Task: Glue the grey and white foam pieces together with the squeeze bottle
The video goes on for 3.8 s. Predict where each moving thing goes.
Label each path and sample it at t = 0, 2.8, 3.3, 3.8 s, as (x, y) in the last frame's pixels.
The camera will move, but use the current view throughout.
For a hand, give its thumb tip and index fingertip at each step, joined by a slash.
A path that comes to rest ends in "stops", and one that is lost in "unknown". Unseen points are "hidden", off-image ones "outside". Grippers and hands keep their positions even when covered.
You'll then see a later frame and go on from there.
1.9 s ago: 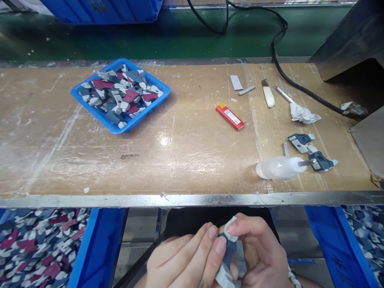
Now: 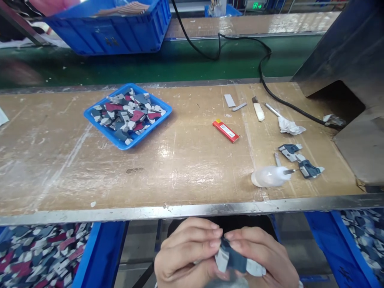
grey and white foam piece: (310, 169) (262, 232) (242, 229) hidden
left hand: (230, 273)/(223, 250) (248, 238)/(259, 227) unknown
right hand: (235, 268)/(229, 251) (271, 215)/(241, 215) (250, 211)/(228, 222) (264, 212)/(252, 233)

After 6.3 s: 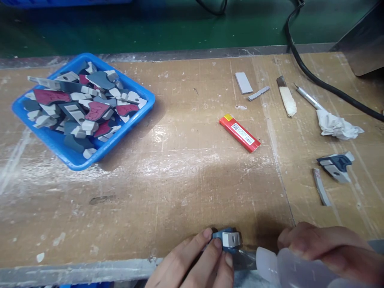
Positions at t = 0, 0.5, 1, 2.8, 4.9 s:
translucent squeeze glue bottle: hidden hidden hidden outside (329, 239)
grey and white foam piece: hidden hidden (228, 240) (222, 227) outside

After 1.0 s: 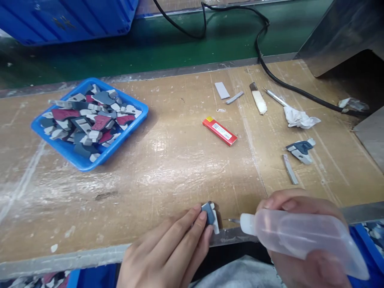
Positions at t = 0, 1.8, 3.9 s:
translucent squeeze glue bottle: (303, 238) (279, 235) (270, 196)
grey and white foam piece: (209, 216) (206, 209) (220, 277)
left hand: (202, 236)/(210, 222) (196, 216)/(203, 221) outside/(209, 261)
right hand: (309, 251)/(286, 217) (261, 256)/(273, 210) unknown

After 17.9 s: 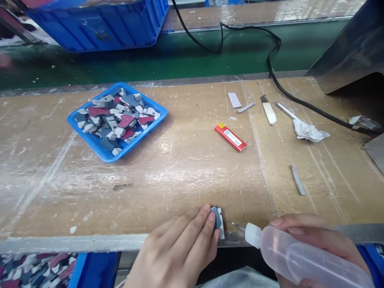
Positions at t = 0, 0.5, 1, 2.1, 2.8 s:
translucent squeeze glue bottle: hidden (319, 262) hidden (316, 221) (274, 201)
grey and white foam piece: (217, 221) (215, 215) (215, 213) (215, 220) (234, 282)
left hand: (212, 231)/(218, 220) (211, 224)/(214, 225) (208, 218)/(214, 224) (204, 230)/(216, 219) outside/(220, 259)

